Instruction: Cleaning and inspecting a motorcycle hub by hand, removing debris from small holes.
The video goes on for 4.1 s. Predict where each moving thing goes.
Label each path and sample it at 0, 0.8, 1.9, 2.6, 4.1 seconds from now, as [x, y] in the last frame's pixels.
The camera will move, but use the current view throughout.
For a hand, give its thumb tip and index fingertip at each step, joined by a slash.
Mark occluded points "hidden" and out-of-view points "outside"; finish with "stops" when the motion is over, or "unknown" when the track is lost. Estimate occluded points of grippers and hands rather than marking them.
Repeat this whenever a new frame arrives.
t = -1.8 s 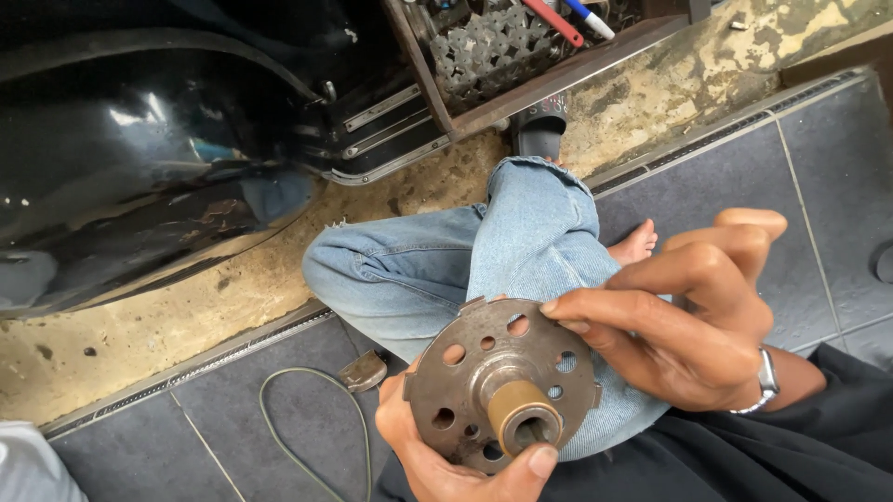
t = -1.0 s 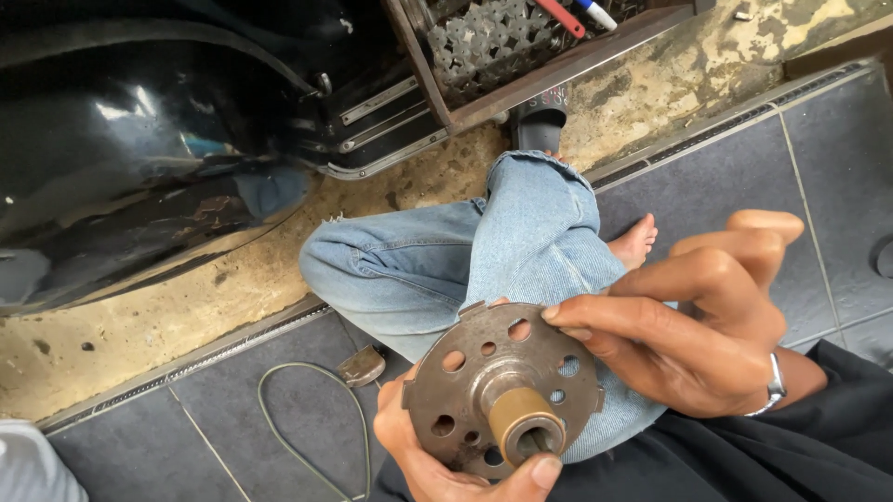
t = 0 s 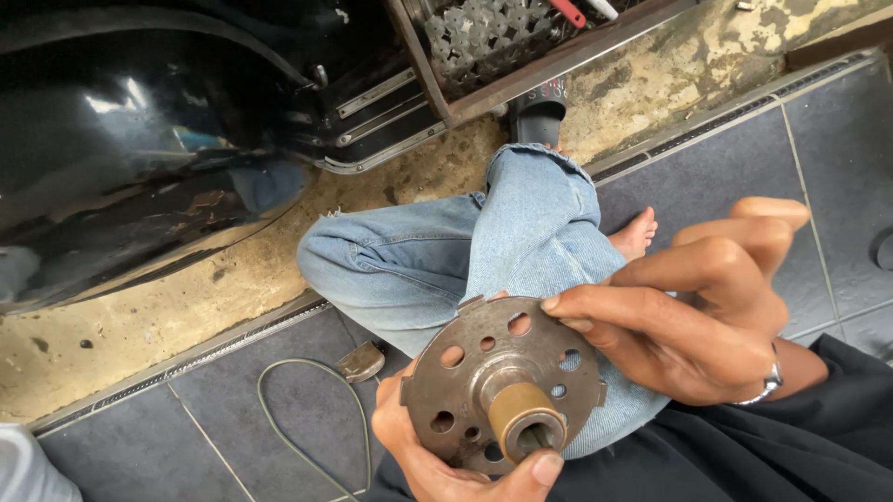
right hand: [558, 320]/[559, 299] [553, 316]/[553, 292] [569, 321]/[573, 295] [577, 309]/[578, 298] [581, 319]/[582, 300]

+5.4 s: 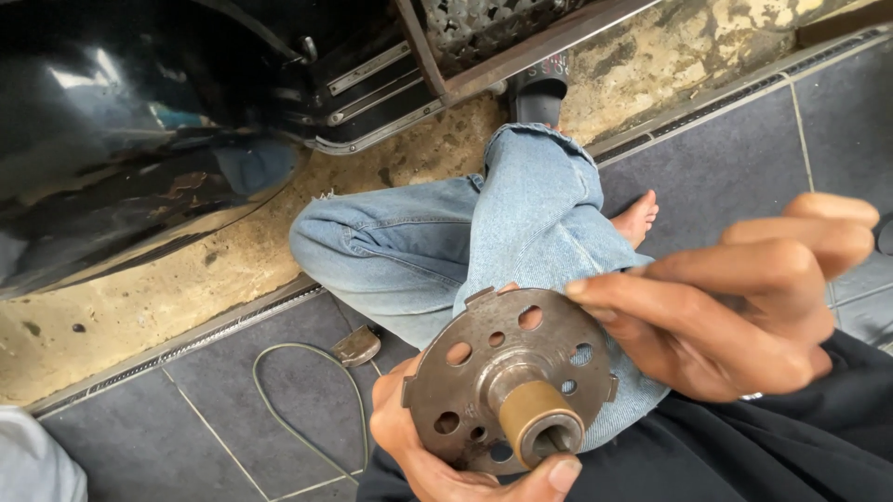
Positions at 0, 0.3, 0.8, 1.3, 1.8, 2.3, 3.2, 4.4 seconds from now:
left hand: [565, 446]/[455, 354] [554, 444]/[434, 350] [549, 446]/[426, 350] [555, 447]/[430, 351] [559, 448]/[431, 353] [557, 443]/[466, 326] [567, 447]/[437, 355] [558, 446]/[496, 364]
right hand: [580, 292]/[580, 277] [587, 302]/[584, 290] [558, 289]/[559, 276] [555, 295]/[557, 268] [569, 291]/[565, 272] [588, 297]/[582, 283] [593, 301]/[588, 283] [587, 307]/[582, 287]

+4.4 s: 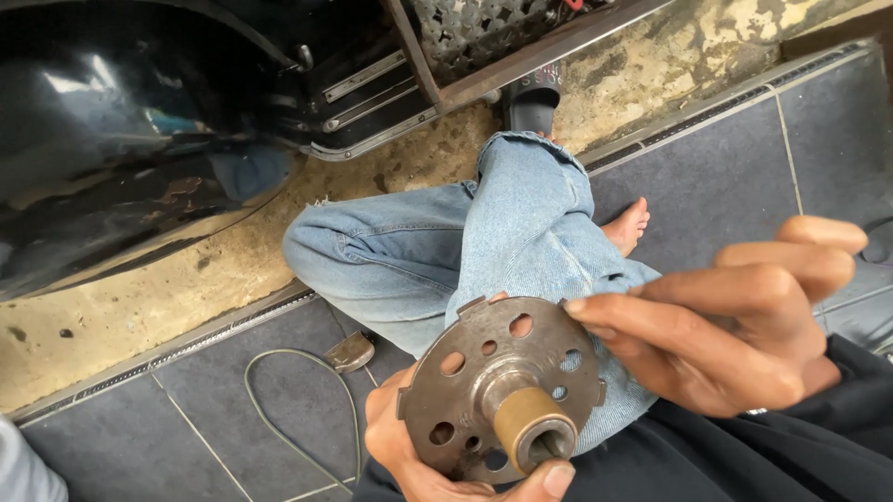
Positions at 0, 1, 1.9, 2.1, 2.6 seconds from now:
left hand: [556, 452]/[495, 370] [563, 456]/[508, 377] [556, 457]/[501, 408] [560, 456]/[508, 416] [550, 451]/[498, 427]
right hand: [584, 312]/[579, 293] [571, 321]/[568, 288] [575, 321]/[576, 287] [586, 317]/[580, 294] [567, 322]/[571, 289]

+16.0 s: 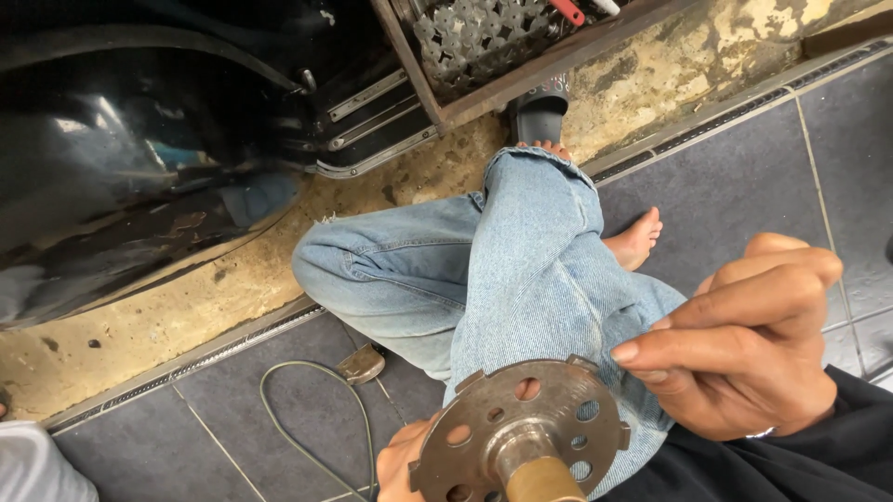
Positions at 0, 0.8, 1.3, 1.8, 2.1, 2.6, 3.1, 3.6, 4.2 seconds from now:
right hand: [622, 352]/[624, 341] [582, 388]/[574, 365] [574, 386]/[567, 365] [557, 380]/[554, 363] [576, 352]/[566, 362] [549, 374]/[548, 365] [561, 374]/[563, 368] [565, 384]/[563, 371] [555, 372]/[556, 366]

